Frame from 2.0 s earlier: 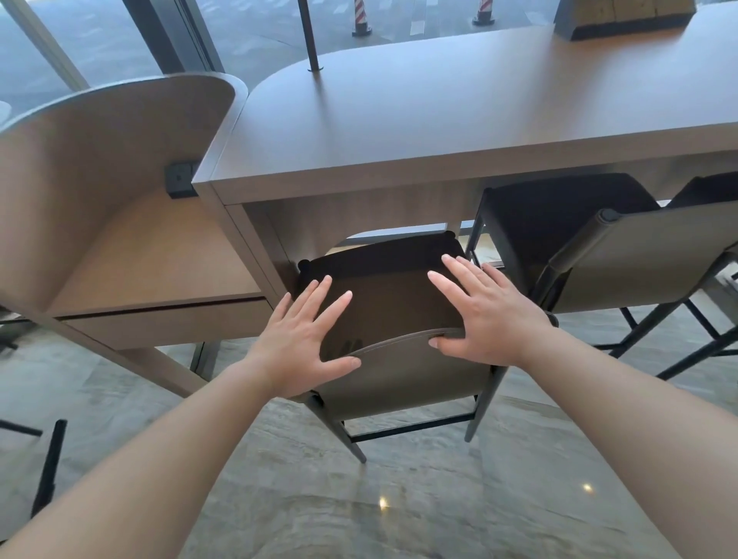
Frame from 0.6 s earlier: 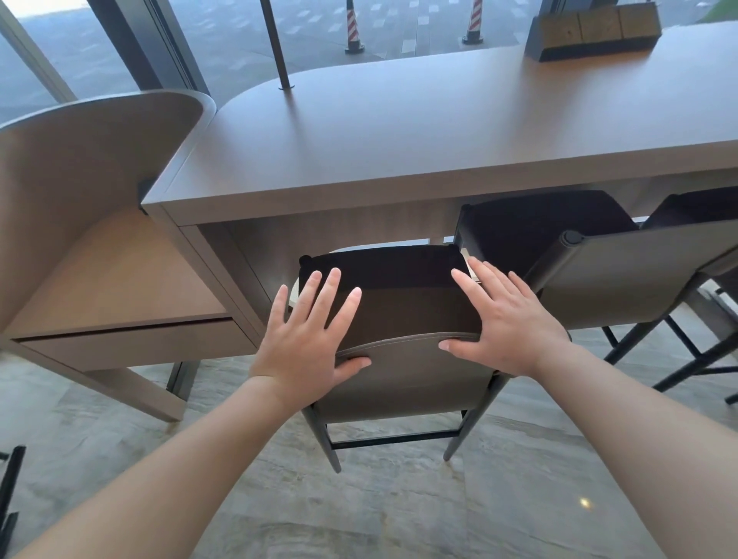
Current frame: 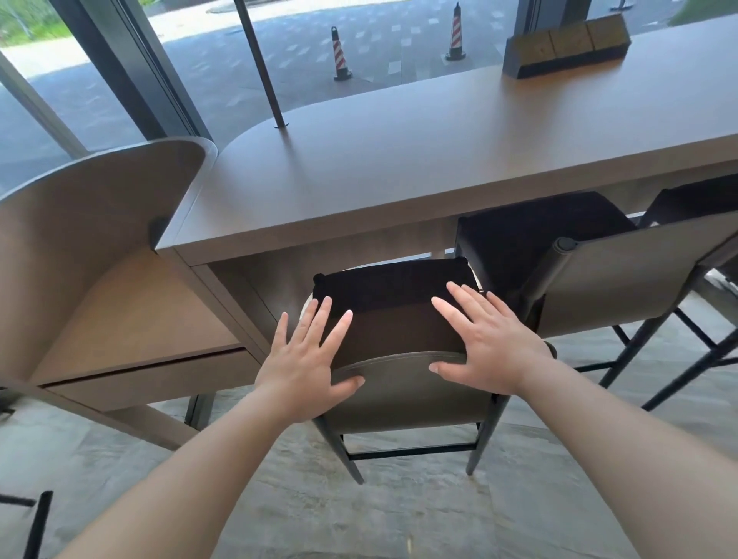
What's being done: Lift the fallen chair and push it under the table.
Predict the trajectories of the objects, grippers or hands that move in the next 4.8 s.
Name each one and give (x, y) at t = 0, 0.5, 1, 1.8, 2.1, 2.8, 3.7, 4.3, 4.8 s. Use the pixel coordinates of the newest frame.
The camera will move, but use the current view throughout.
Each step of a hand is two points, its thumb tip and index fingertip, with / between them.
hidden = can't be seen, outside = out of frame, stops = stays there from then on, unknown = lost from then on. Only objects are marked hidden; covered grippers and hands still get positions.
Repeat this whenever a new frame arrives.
brown leather bar chair with black legs: (401, 360) (393, 350) (373, 337) (346, 327) (324, 324) (351, 308) (371, 297) (369, 299) (366, 321)
left hand: (363, 373)/(347, 307) (357, 352)/(339, 288) (338, 341)/(318, 277) (309, 307)/(302, 256) (293, 307)/(283, 258) (321, 312)/(310, 258) (342, 293)/(319, 241) (340, 293)/(321, 243) (253, 255)/(229, 219)
right hand: (431, 362)/(435, 292) (423, 353)/(429, 287) (400, 347)/(405, 284) (381, 333)/(395, 279) (361, 322)/(373, 263) (383, 307)/(390, 253) (401, 283)/(408, 231) (400, 283)/(405, 232) (299, 269)/(307, 224)

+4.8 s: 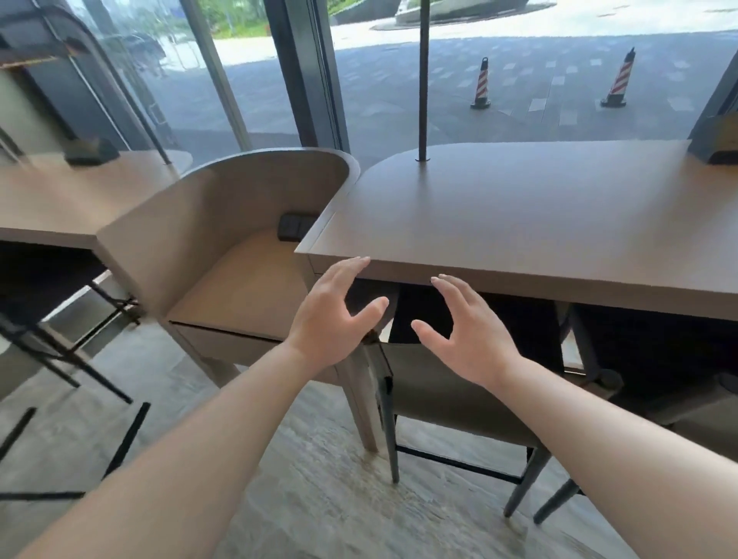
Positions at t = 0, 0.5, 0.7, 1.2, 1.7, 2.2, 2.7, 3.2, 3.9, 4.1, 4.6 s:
left hand: (383, 298)/(369, 256) (72, 401)/(104, 373) outside unknown
right hand: (417, 320)/(433, 276) (221, 352)/(221, 337) (15, 437)/(40, 412) unknown

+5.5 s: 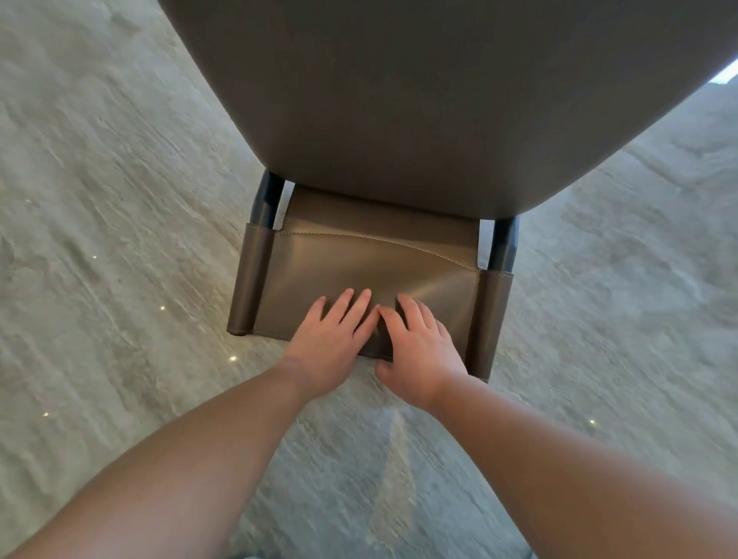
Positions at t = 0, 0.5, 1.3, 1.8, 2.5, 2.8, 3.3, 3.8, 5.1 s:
brown leather bar chair with black legs: (409, 167) (402, 171) (409, 114) outside hidden hidden hidden hidden hidden
left hand: (354, 348)/(370, 301) (314, 333)/(338, 279) (287, 303)/(354, 236) outside unknown
right hand: (378, 356)/(382, 302) (401, 355)/(391, 293) (428, 332)/(401, 247) outside unknown

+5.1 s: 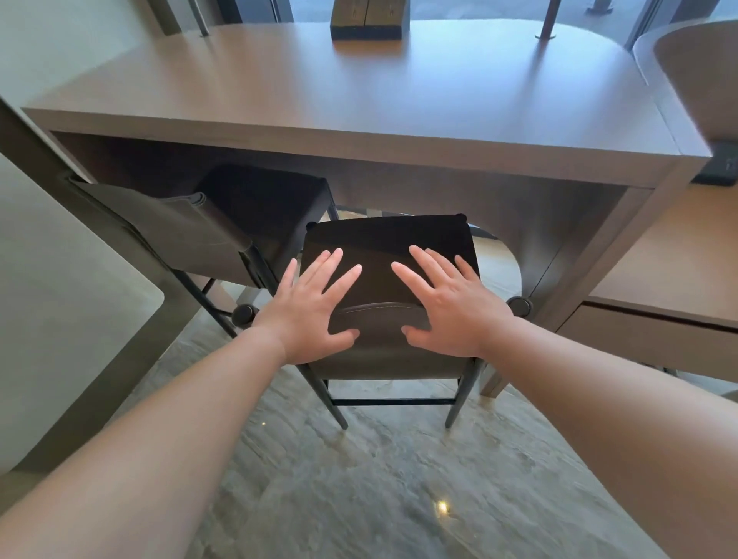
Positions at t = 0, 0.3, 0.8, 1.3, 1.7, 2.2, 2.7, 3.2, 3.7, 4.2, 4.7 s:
brown leather bar chair with black legs: (386, 309) (379, 283) (376, 276) (382, 275) (430, 266) (428, 253) (398, 251) (384, 250) (371, 243) (370, 230) (375, 229)
left hand: (357, 328)/(357, 261) (362, 301)/(361, 240) (354, 301)/(354, 248) (345, 292)/(336, 240) (397, 261)/(395, 204) (396, 243)/(395, 185) (363, 243)/(371, 187) (355, 239)/(366, 189) (339, 235)/(345, 185) (338, 226)/(339, 176) (349, 226)/(350, 174)
right hand: (401, 326)/(395, 260) (399, 298)/(398, 237) (394, 279)/(405, 219) (406, 274)/(424, 214) (451, 278)/(475, 215) (443, 268)/(467, 210) (406, 263)/(427, 207) (400, 262)/(422, 209) (390, 247)/(404, 194) (388, 229)/(398, 178) (398, 231)/(408, 181)

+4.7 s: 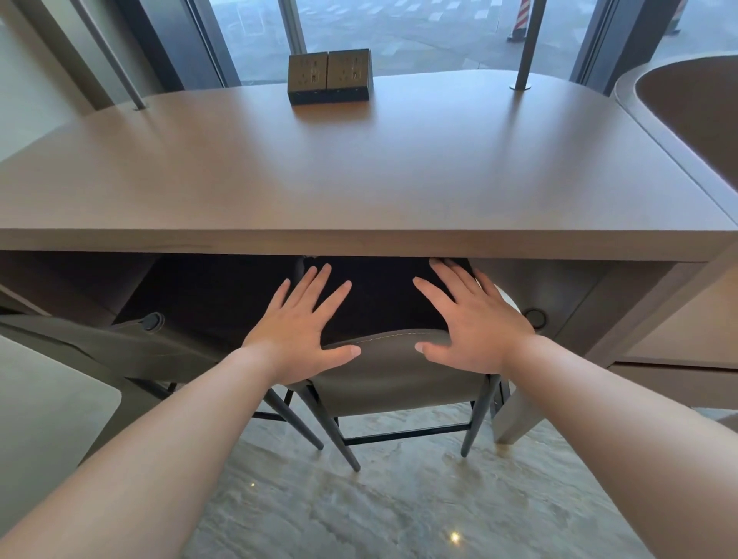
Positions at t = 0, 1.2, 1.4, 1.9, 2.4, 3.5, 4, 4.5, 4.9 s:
brown leather bar chair with black legs: (390, 342) (403, 339) (393, 331) (390, 330) (374, 332) (326, 329) (326, 331) (337, 327) (337, 320)
brown leather bar chair with black legs: (161, 340) (161, 340) (161, 340) (161, 340) (161, 340) (124, 337) (118, 335) (111, 332) (115, 326)
left hand: (357, 344)/(347, 278) (367, 326)/(362, 261) (366, 326)/(365, 263) (364, 328)/(364, 266) (306, 342)/(301, 280) (155, 365)/(186, 322) (138, 359)/(172, 325) (127, 355)/(163, 325) (157, 329)/(190, 307)
right hand: (418, 341)/(417, 274) (428, 340)/(431, 273) (427, 332)/(432, 266) (429, 330)/(433, 273) (390, 353)/(377, 305) (282, 356)/(264, 313) (293, 345)/(275, 314) (286, 340)/(274, 327) (280, 323)/(273, 310)

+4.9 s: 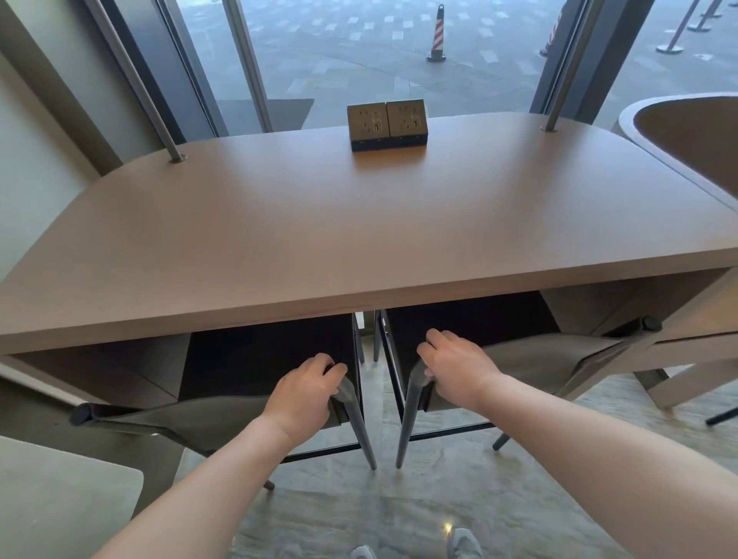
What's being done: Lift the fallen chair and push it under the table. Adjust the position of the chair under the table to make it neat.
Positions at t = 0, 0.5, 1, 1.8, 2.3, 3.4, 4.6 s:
brown leather bar chair with black legs: (502, 355) (492, 351) (489, 352) (492, 353) (491, 355) (597, 385) hidden
brown leather bar chair with black legs: (248, 401) (248, 399) (247, 399) (252, 400) (249, 400) (383, 409) hidden
left hand: (314, 396)/(339, 367) (325, 387)/(345, 360) (325, 391)/(346, 363) (367, 412)/(354, 355) (363, 410)/(356, 353) (589, 350)/(597, 341) outside
right hand: (438, 366)/(423, 354) (415, 355)/(402, 342) (416, 365)/(403, 350) (394, 391)/(390, 340) (398, 392)/(391, 339) (693, 364)/(686, 349) outside

